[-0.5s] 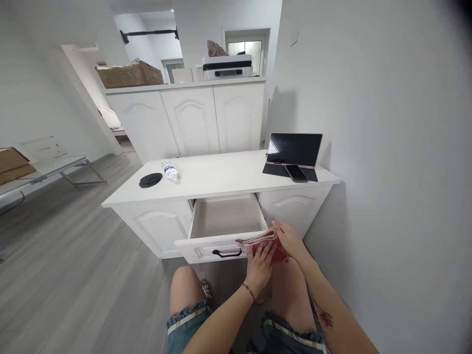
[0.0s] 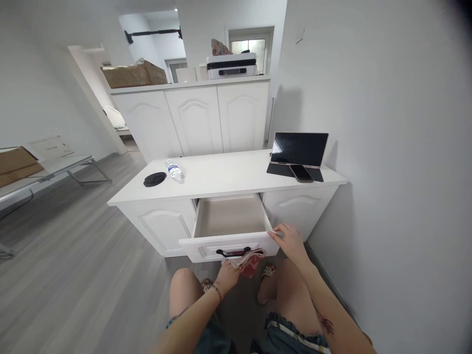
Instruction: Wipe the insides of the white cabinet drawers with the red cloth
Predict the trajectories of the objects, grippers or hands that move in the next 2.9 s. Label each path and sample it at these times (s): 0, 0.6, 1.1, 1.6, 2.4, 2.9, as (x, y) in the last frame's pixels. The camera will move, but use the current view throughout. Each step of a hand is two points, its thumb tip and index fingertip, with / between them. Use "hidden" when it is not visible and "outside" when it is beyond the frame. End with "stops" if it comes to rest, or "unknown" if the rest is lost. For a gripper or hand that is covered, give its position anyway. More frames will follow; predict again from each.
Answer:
red patterned cloth: (249, 262) (204, 256) (252, 249) (215, 242) (205, 254) hidden
left hand: (240, 269)/(251, 257) (192, 265)/(208, 253) (250, 262)/(259, 247) (212, 257)/(221, 242) (207, 268)/(207, 252) unknown
right hand: (270, 231)/(274, 233) (271, 230)/(274, 235) (274, 227)/(276, 237) (274, 227)/(276, 236) (237, 258)/(233, 251) (234, 240)/(232, 240)

